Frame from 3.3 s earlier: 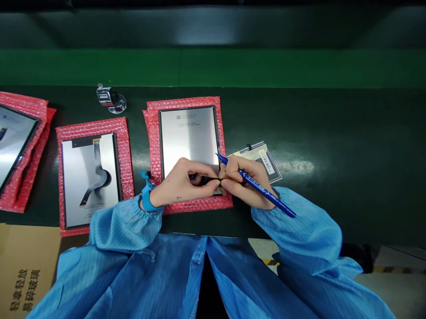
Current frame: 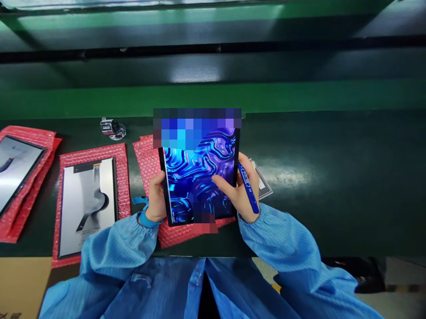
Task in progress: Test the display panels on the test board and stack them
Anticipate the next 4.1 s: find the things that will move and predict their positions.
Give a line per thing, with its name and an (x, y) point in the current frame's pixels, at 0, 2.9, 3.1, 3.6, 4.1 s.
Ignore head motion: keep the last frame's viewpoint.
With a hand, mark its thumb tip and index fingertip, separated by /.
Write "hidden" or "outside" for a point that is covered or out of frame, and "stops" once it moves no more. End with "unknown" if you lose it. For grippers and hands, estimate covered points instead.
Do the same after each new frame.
blue marker pen: (248, 188) (249, 135) (255, 135) (257, 132) (257, 125)
display panel with flex cable: (200, 170) (213, 187) (213, 192) (214, 190) hidden
left hand: (162, 170)/(167, 171) (176, 174)/(183, 180) (176, 170)/(182, 168) (179, 171)/(188, 168) unknown
right hand: (212, 173)/(224, 153) (217, 169)/(223, 88) (220, 141)/(228, 85) (227, 126)/(220, 105) (234, 115)/(222, 107)

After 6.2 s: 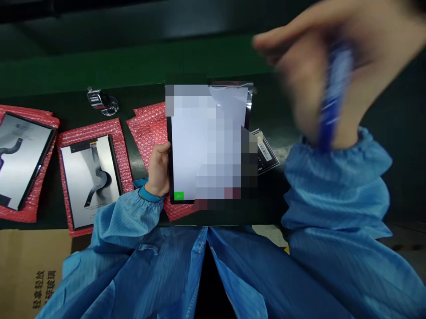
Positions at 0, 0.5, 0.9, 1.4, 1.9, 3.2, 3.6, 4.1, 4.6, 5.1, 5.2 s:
blue marker pen: hidden (267, 169) (281, 153) (266, 150) (271, 155) (240, 169) (230, 173) (248, 161) (250, 160) (242, 190) (226, 193)
display panel with flex cable: (208, 144) (199, 150) (196, 146) (194, 148) (123, 149) (180, 169) (182, 167) (183, 164) (69, 194) stops
pink bubble-wrap bag: (172, 159) (172, 159) (172, 159) (172, 159) (172, 159) (172, 159) (172, 159) (184, 162) (86, 181) stops
test board with orange flex cable: (262, 152) (262, 152) (262, 152) (262, 152) (262, 152) (262, 152) (262, 152) (256, 157) (250, 158) (248, 157) (245, 159)
left hand: (167, 141)/(177, 140) (163, 139)/(174, 139) (159, 140)/(169, 141) (156, 140)/(164, 141) (151, 181)/(152, 170) (194, 164)/(206, 152) (200, 168)/(198, 170) (150, 164)/(148, 171) (58, 187)/(61, 194) (125, 178)/(132, 173) (162, 166)/(170, 162)

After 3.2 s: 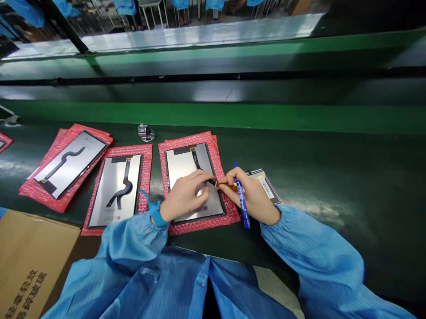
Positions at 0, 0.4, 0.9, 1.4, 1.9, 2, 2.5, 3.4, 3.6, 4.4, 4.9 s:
blue marker pen: (242, 196) (233, 199) (249, 191) (251, 190) (239, 207) (227, 213) (223, 208) (223, 210) (231, 205) (246, 196) (243, 189)
display panel with flex cable: (195, 183) (195, 183) (196, 186) (116, 187) stops
pink bubble-wrap bag: (196, 184) (196, 184) (195, 185) (118, 185) stops
test board with orange flex cable: (262, 189) (262, 189) (258, 191) (253, 192) (251, 190) (248, 192) (248, 192) (248, 192) (248, 192) (249, 189) (250, 184)
left hand: (204, 186)/(215, 178) (208, 192)/(206, 192) (167, 180)/(164, 187) (97, 183)/(93, 190) (149, 186)/(154, 184) (178, 183)/(185, 182) (192, 171)/(191, 162) (197, 196)/(200, 179) (194, 174)/(197, 170) (193, 155)/(198, 181) (207, 179)/(206, 186)
right hand: (221, 185)/(230, 186) (216, 188)/(222, 191) (226, 178)/(236, 181) (228, 178)/(237, 181) (219, 183)/(220, 181) (195, 196)/(203, 204) (197, 202)/(208, 212) (197, 202)/(207, 211) (203, 190)/(212, 196) (219, 197)/(233, 195) (216, 180)/(231, 184)

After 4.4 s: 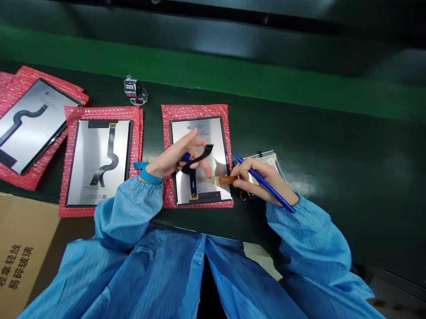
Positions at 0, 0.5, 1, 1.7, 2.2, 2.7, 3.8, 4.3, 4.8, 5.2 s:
blue marker pen: (264, 183) (268, 177) (264, 181) (261, 184) (258, 184) (236, 223) hidden (315, 257) (280, 173) (278, 173)
display panel with flex cable: (200, 161) (203, 158) (202, 157) (201, 157) (202, 157) (202, 162) hidden hidden (182, 127) (191, 127)
test board with orange flex cable: (264, 174) (271, 167) (269, 165) (268, 166) (269, 167) (289, 175) stops
left hand: (202, 128)/(205, 161) (221, 162)/(218, 170) (220, 163)/(219, 167) (221, 169)/(221, 174) (226, 178)/(223, 186) (167, 171)/(166, 168) unknown
right hand: (230, 182)/(246, 181) (232, 163)/(250, 170) (229, 167)/(247, 174) (227, 169)/(245, 177) (224, 176)/(245, 180) (222, 206)/(216, 198) unknown

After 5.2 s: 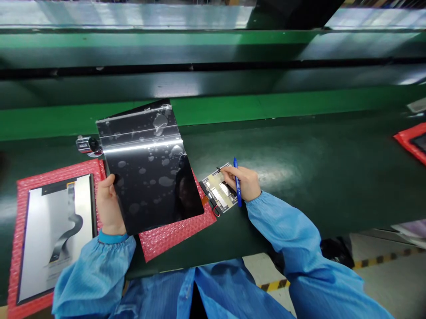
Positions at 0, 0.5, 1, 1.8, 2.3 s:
blue marker pen: (238, 183) (229, 189) (231, 188) (253, 183) (282, 251)
display panel with flex cable: (150, 167) (176, 180) (185, 182) (197, 192) (202, 193)
left hand: (114, 174)/(124, 168) (142, 181)/(149, 182) (152, 189)/(154, 190) (163, 194)/(170, 198) (161, 199)/(167, 199)
right hand: (225, 171)/(221, 173) (202, 176)/(199, 150) (204, 174)/(204, 154) (238, 167)/(236, 183) (229, 236)/(228, 242)

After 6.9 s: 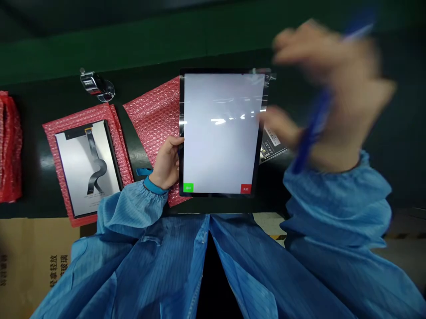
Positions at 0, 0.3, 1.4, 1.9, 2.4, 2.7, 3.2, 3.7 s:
blue marker pen: hidden (242, 159) (291, 138) (278, 135) (263, 151) (240, 125) (210, 96) (271, 97)
display panel with flex cable: (222, 133) (221, 132) (189, 116) (184, 118) (188, 113) (192, 172) (190, 210) (183, 145)
left hand: (181, 137)/(182, 148) (181, 134)/(181, 149) (154, 127)/(162, 122) (151, 130)/(158, 124) (154, 131)/(158, 141) (155, 159)/(174, 140) (157, 176)/(179, 174) (138, 153)/(162, 131)

